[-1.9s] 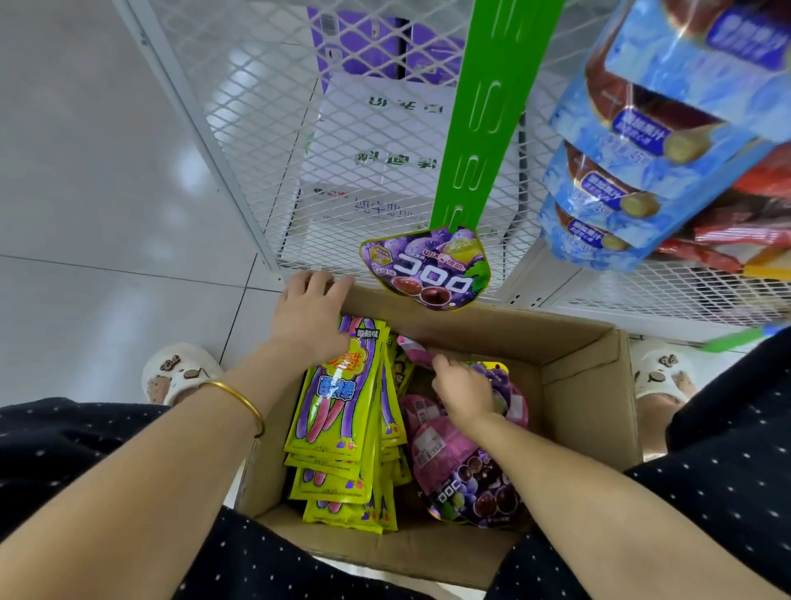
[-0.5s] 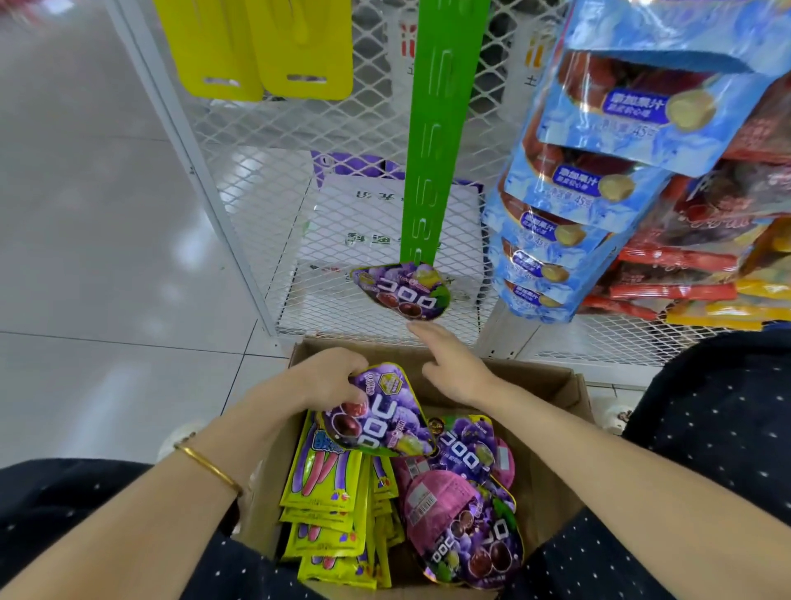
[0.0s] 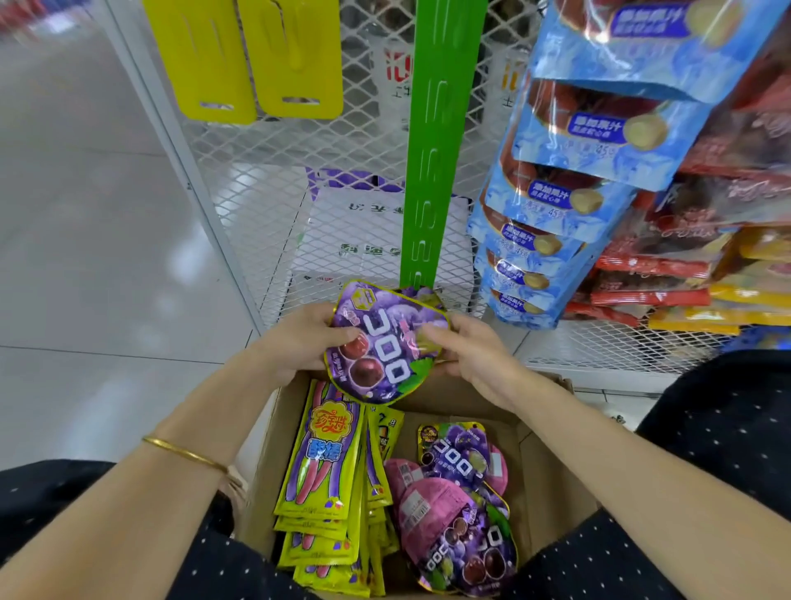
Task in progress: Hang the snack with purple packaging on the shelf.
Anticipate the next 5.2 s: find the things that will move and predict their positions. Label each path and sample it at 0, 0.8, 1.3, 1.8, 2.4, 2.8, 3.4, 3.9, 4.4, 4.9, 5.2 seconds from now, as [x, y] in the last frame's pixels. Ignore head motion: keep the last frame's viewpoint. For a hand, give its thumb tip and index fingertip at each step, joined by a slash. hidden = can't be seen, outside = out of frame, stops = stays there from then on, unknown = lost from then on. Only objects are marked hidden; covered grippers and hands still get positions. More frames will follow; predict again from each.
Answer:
purple grape gummy pouch: [383, 344] [415, 306] [411, 296] [414, 297] [407, 289] stops
purple grape gummy pouch: [429, 515] [429, 515] [429, 515] [429, 515] [429, 515] [436, 520] [447, 412] [417, 371] [417, 310] [411, 276] [416, 287]
left hand: [361, 332]/[368, 324] [419, 225]/[410, 212] [422, 220]/[401, 251] [403, 249]/[414, 248] [397, 367]/[406, 347] [392, 372]/[402, 353] [425, 405]/[429, 388] [400, 348]/[402, 348] [424, 199]/[424, 199] [434, 175]/[413, 217] [417, 196]/[410, 225]
right hand: [418, 326]/[414, 328] [459, 273]/[441, 263] [460, 274]/[439, 233] [449, 295]/[433, 255] [455, 505]/[465, 496] [459, 527]/[471, 521] [462, 389]/[460, 411] [443, 351]/[461, 358] [454, 290]/[439, 252] [455, 261]/[444, 201] [453, 279]/[438, 219]

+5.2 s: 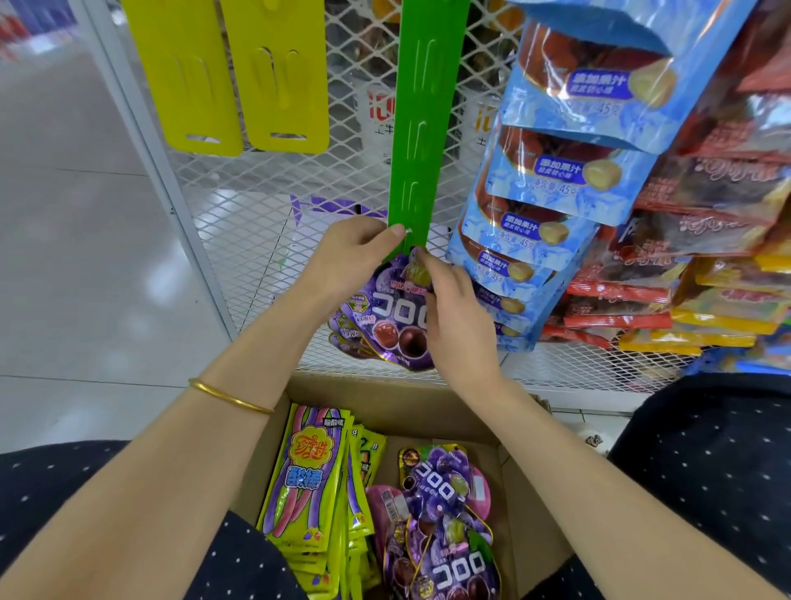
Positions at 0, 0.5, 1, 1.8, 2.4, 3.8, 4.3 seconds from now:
purple grape gummy pouch: [398, 312] [398, 333] stops
purple grape gummy pouch: [457, 565] [457, 565] [456, 567] [438, 408] [431, 254] [406, 272] [405, 312]
left hand: [398, 224]/[392, 252] [368, 331]/[373, 302] [375, 395]/[389, 377] [407, 348]/[389, 360] [418, 161]/[403, 201] [396, 189]/[397, 217] [370, 317]/[377, 278]
right hand: [434, 304]/[419, 246] [461, 446]/[448, 423] [454, 539]/[463, 527] [426, 361]/[456, 347] [441, 245]/[433, 203] [426, 270]/[414, 212] [472, 417]/[453, 375]

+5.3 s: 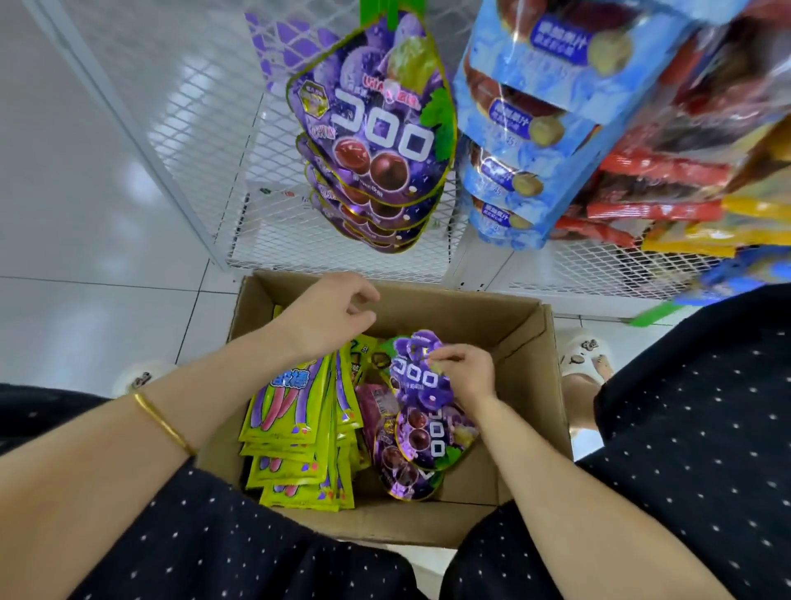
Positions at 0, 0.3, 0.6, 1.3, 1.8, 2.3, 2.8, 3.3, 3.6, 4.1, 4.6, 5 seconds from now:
violet Kyoho grape gummy pouch: [418, 370] [412, 342] [404, 238] hidden hidden hidden hidden hidden hidden hidden hidden hidden
purple grape gummy pouch: [433, 435] [433, 435] [433, 435] [433, 435] [433, 435] [433, 435] [433, 435] [433, 435] [429, 410] [405, 408] [406, 139] outside
left hand: [378, 308]/[383, 290] [400, 290]/[389, 292] [364, 99]/[369, 85] outside outside outside [352, 18]/outside [369, 284]/[386, 244] [374, 297]/[389, 263] [396, 339]/[400, 302] [375, 99]/[364, 101] outside
right hand: [429, 368]/[427, 360] [441, 313]/[424, 307] [442, 198]/[417, 155] outside outside [443, 54]/outside [461, 244]/[439, 153] [441, 425]/[449, 396] [445, 428]/[470, 417] [408, 355]/[421, 363] [445, 164]/[445, 73] outside

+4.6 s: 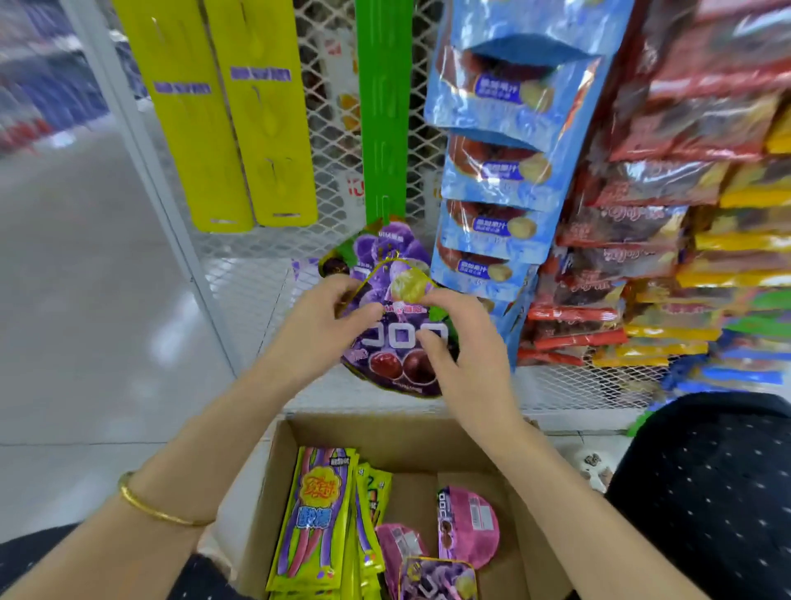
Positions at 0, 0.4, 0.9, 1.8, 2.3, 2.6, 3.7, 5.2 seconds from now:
purple grape gummy pouch: [398, 332] [380, 234] [385, 208] [378, 201] [374, 231] [380, 235] [360, 278] [360, 278]
purple grape gummy pouch: [467, 526] [467, 526] [467, 526] [467, 526] [467, 526] [467, 526] [466, 526] [389, 439]
left hand: [380, 301]/[373, 300] [375, 129]/[368, 118] [378, 120]/[381, 147] [374, 120]/[365, 150] [375, 123]/[365, 154] [365, 185]/[379, 166] [397, 433]/[408, 416] [371, 404]/[383, 405]
right hand: [422, 331]/[415, 290] [420, 241]/[396, 150] [423, 229]/[404, 128] [415, 216]/[400, 128] [415, 228]/[403, 154] [418, 270]/[395, 175] [467, 541]/[486, 517] [422, 420]/[430, 408]

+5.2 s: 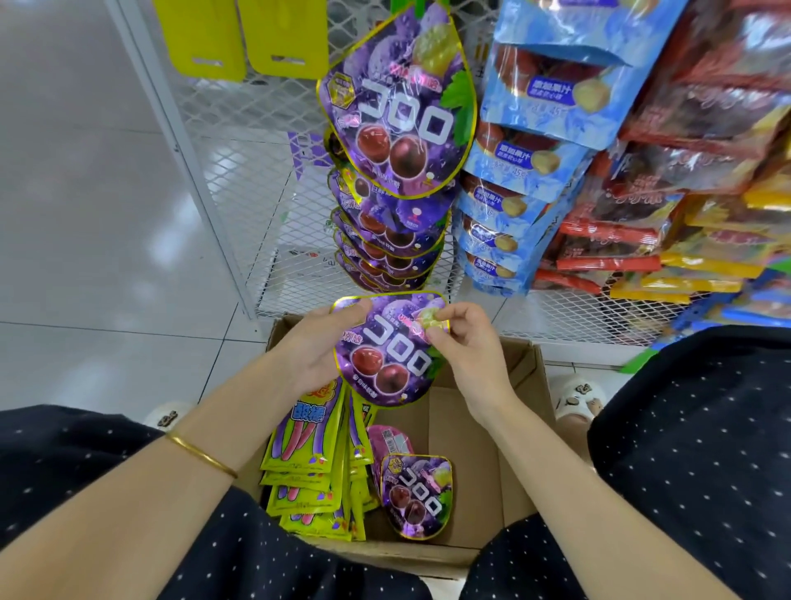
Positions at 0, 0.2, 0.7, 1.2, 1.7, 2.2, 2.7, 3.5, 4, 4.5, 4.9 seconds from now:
purple grape gummy pouch: [391, 346] [402, 342] [428, 48] outside outside outside [412, 32] stops
purple grape gummy pouch: [417, 495] [417, 495] [417, 495] [417, 495] [417, 495] [417, 495] [417, 495] [421, 486] [408, 373] [416, 210] outside
left hand: [374, 309]/[386, 313] [379, 313]/[384, 312] outside outside outside outside [385, 296]/[403, 250] [379, 356]/[393, 344] [398, 349]/[385, 357] [388, 12]/outside outside
right hand: [427, 330]/[437, 318] [431, 317]/[431, 299] [477, 62]/outside outside outside [482, 62]/outside [445, 364]/[431, 336] [423, 468]/[435, 467] [408, 352]/[418, 350] [452, 161]/[432, 112] outside

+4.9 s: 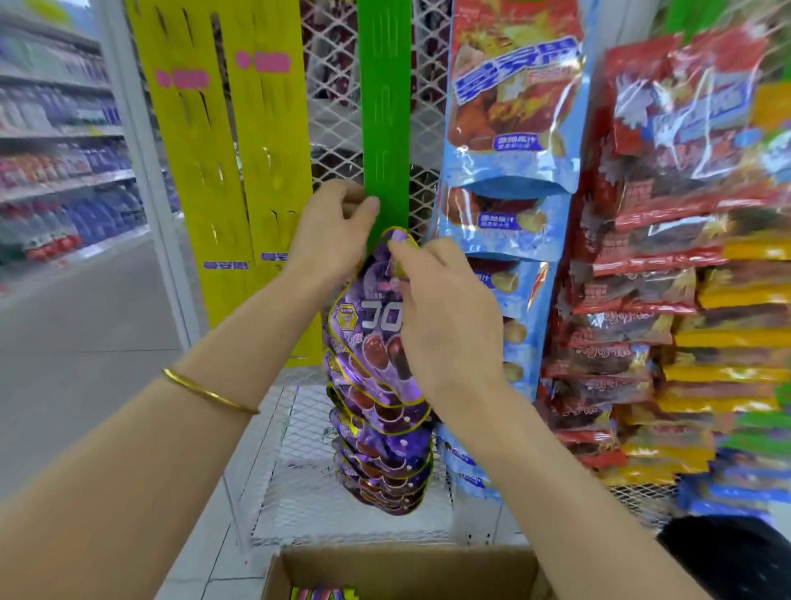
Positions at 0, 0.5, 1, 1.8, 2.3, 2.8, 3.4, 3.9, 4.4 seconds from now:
purple grape gummy pouch: [377, 315] [373, 284] [367, 306] [382, 334] stops
purple grape gummy pouch: outside outside outside outside outside outside outside [373, 589] [382, 564]
left hand: [369, 193]/[365, 187] [381, 180]/[377, 207] [378, 212]/[386, 210] [348, 356]/[353, 305] [349, 558]/[365, 528] [329, 578]/[347, 555] [371, 578]/outside [366, 573]/[376, 563] [369, 523]/[384, 525]
right hand: [410, 271]/[390, 234] [407, 249]/[395, 197] [403, 280]/[392, 220] [423, 418]/[398, 398] outside outside outside outside/[400, 585] [394, 514]/[401, 485]

